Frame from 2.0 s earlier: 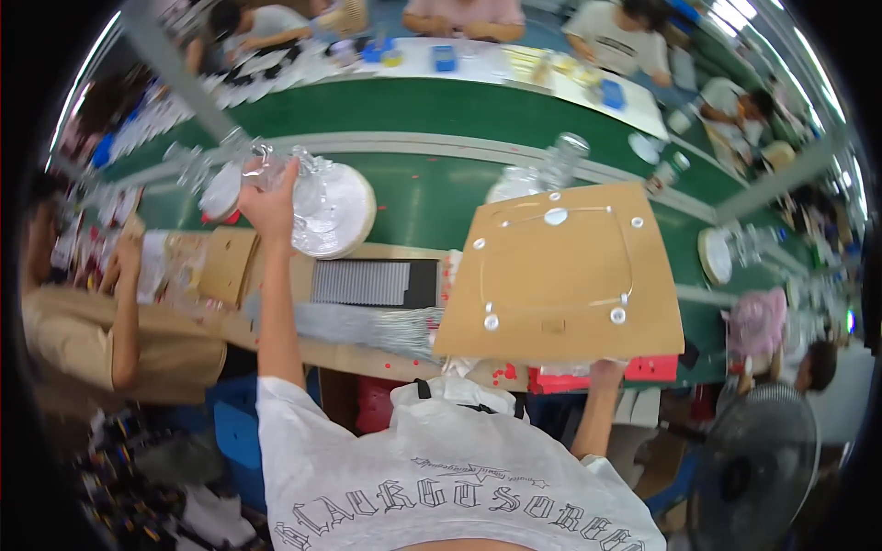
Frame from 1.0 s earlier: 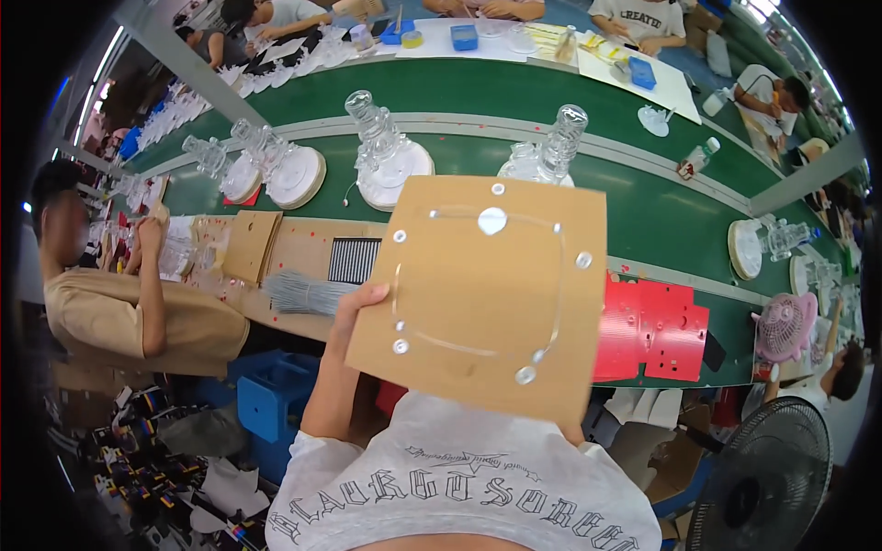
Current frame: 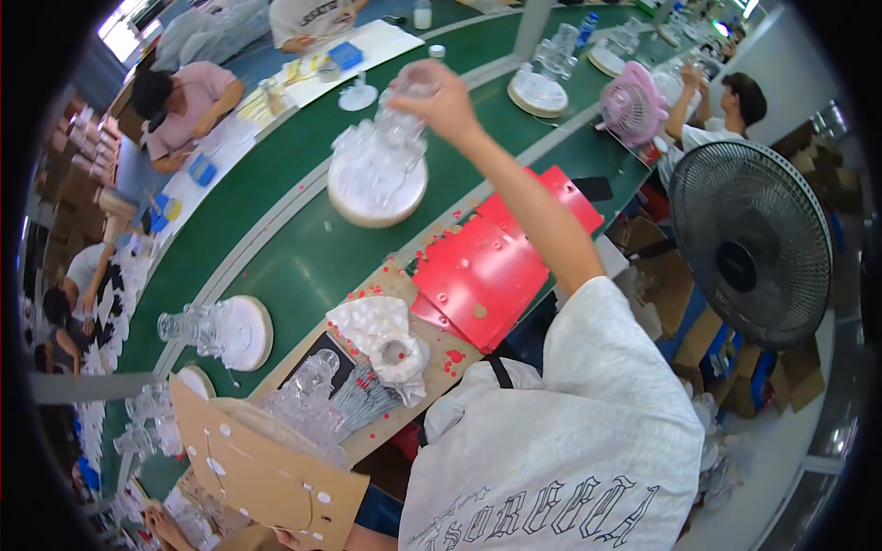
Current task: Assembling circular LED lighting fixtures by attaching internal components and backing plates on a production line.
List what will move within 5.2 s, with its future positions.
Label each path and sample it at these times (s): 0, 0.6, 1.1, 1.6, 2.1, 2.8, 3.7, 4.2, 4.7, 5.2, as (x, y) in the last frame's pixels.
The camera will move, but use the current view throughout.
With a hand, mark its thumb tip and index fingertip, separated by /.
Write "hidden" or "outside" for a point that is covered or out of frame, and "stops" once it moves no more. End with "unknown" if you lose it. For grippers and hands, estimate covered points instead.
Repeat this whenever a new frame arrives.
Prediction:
clear fixture with wired cardboard backing: (276, 452) (298, 419) (325, 381) (352, 476) outside (342, 542) (376, 328) (369, 357) (356, 367) (378, 389)
clear tower fixture with round white base: (229, 331) (229, 331) (229, 331) (229, 331) (214, 369) (260, 414) (268, 395) stops
clear tower fixture with round white base: (382, 163) (584, 125) (580, 134) (594, 133) stops
right hand: (390, 104)/(403, 79) (610, 86)/(628, 83) (610, 92)/(625, 95) (410, 181)/(407, 167) (179, 348)/(172, 316) (238, 394)/(212, 359) (441, 271)/(419, 237) (430, 325)/(413, 289) (358, 313)/(326, 316) (350, 318)/(333, 310)

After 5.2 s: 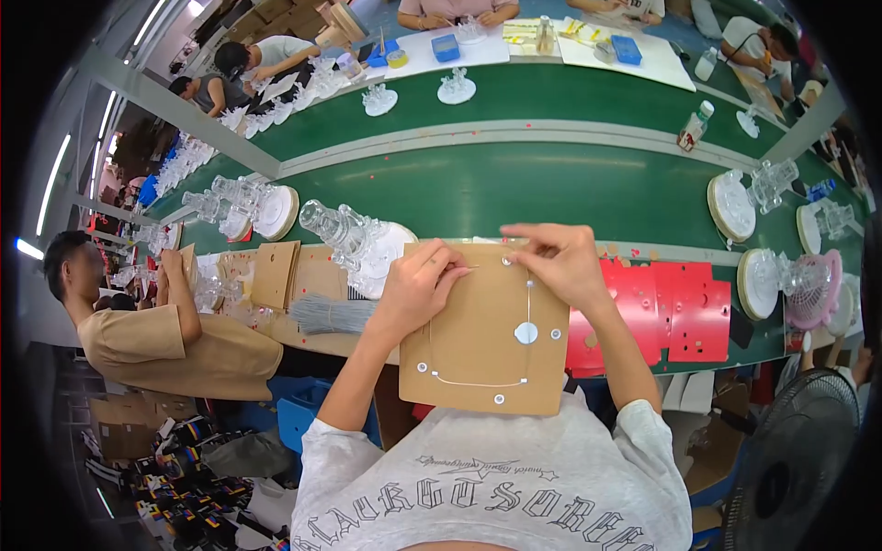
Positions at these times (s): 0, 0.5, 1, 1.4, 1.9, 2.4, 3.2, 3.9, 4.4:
clear fixture with wired cardboard backing: (482, 328) (510, 334) (511, 336) (517, 342) (520, 347) (534, 355) (539, 343) (528, 352) (511, 346)
left hand: (461, 269)/(455, 264) (484, 291)/(480, 281) (488, 296)/(496, 283) (494, 296)/(500, 288) (506, 293)/(502, 287) (502, 314)/(508, 297) (504, 296)/(530, 281) (510, 305)/(524, 278) (512, 316)/(518, 277)
right hand: (514, 255)/(506, 237) (523, 283)/(512, 270) (531, 290)/(514, 275) (522, 292)/(519, 284) (530, 293)/(530, 288) (527, 293)/(531, 287) (525, 295)/(537, 291) (551, 297)/(537, 291) (541, 286)/(542, 276)

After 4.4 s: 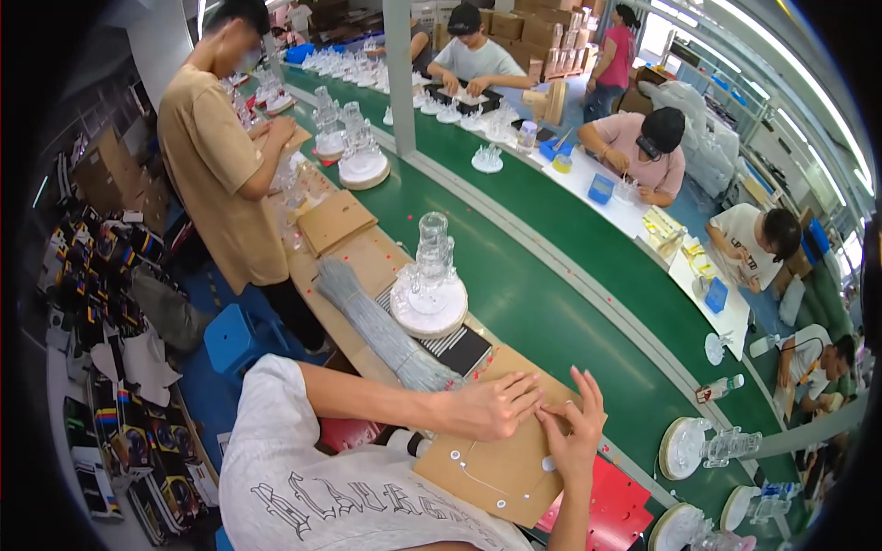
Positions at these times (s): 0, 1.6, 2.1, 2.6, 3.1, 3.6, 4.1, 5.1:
clear fixture with wired cardboard backing: (503, 438) (606, 330) (593, 349) (583, 333) stops
clear tower fixture with round white base: (695, 448) (695, 448) (695, 448) (695, 448) (686, 436) (425, 362) (495, 410) (534, 436)
left hand: (508, 418)/(535, 397) (380, 253)/(393, 244) (384, 297)/(414, 304) (481, 331)/(495, 351) (526, 382)/(536, 400) (377, 343)/(401, 344) (452, 378)/(466, 368) (460, 381)/(471, 393)
right hand: (542, 414)/(550, 408) (613, 353)/(627, 345) (595, 344)/(601, 339) (734, 343)/(745, 343) (701, 416)/(712, 414) (521, 457)/(544, 431) (567, 458)/(586, 443) (476, 466)/(505, 426)

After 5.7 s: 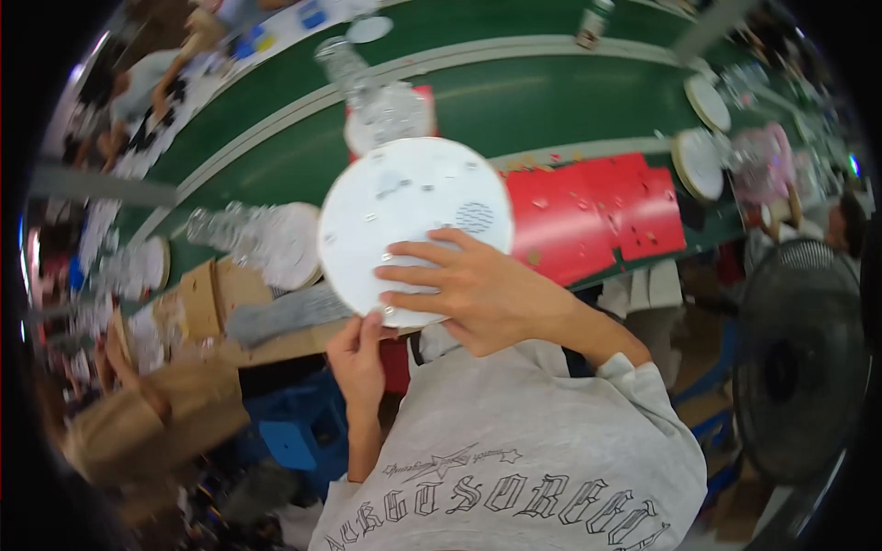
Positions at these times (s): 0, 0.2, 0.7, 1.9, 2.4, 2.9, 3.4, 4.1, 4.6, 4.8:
clear tower fixture with round white base: (416, 231) (408, 236) (410, 226) (414, 226) (421, 294) (449, 315) hidden hidden hidden hidden
red and brown cardboard backing sheet: (638, 207) (638, 207) (638, 207) (663, 186) (443, 156) (419, 230) (392, 246) (377, 263) stops
left hand: (373, 314)/(387, 327) (366, 313)/(392, 347) (356, 299)/(381, 337) (351, 298)/(375, 331) (356, 307)/(399, 331) (327, 333)/(396, 324) (376, 312)/(399, 313) (386, 295)/(385, 248) (397, 275)/(374, 221) (385, 265)/(380, 222)
right hand: (453, 324)/(396, 302) (498, 275)/(493, 226) (502, 261)/(533, 222) (682, 215)/(686, 211) (580, 216)/(564, 212) (532, 262)/(542, 214) (532, 254)/(524, 204) (516, 251)/(501, 221) (475, 229)/(445, 199) (477, 224)/(454, 200)

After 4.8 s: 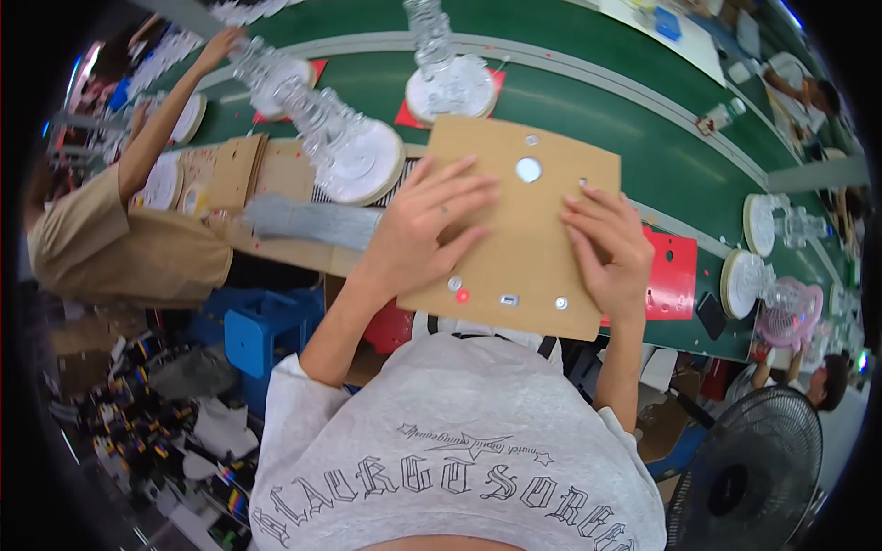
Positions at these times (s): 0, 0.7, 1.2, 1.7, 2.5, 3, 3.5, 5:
red and brown cardboard backing sheet: (513, 227) (540, 210) (542, 215) (536, 222) (529, 215) (529, 216) (530, 212) (547, 211)
thin silver tie wire: hidden hidden hidden (688, 290) (711, 333) (698, 385) (708, 374) (731, 317)
left hand: (476, 226)/(496, 185) (515, 237)/(529, 179) (506, 238)/(537, 196) (528, 303)/(556, 251) (534, 323)/(566, 279) (532, 330)/(566, 284) (532, 321)/(581, 275) (578, 325)/(601, 279)
right hand: (571, 235)/(565, 204) (424, 280)/(411, 262) (460, 262)/(461, 242) (754, 311)/(750, 302) (607, 306)/(597, 273) (601, 323)/(597, 283) (604, 313)/(605, 281) (644, 293)/(630, 272)

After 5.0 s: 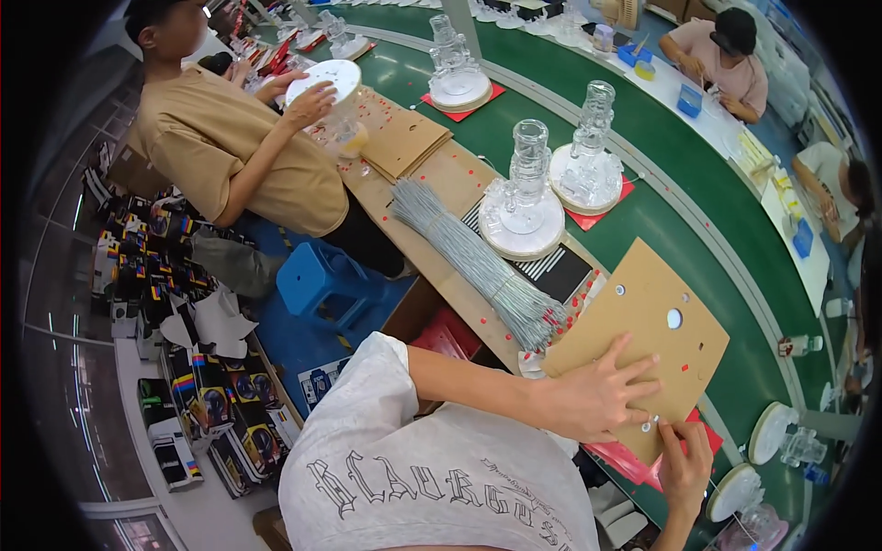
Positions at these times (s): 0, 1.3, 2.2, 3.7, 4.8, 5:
red and brown cardboard backing sheet: (641, 347) (646, 339) (643, 336) (647, 349) (661, 304) (661, 304)
thin silver tie wire: (717, 493) (696, 473) (702, 465) hidden hidden hidden
clear fixture with exposed batteries: (325, 91) (325, 91) (325, 91) (833, 233) hidden hidden
left hand: (610, 442)/(648, 418) (640, 403)/(638, 395) (348, 100)/(353, 111) unknown
right hand: (668, 445)/(669, 424) (623, 432)/(672, 393) (634, 426)/(676, 388) (616, 434)/(665, 406) (636, 445)/(668, 409) (663, 455)/(679, 423)

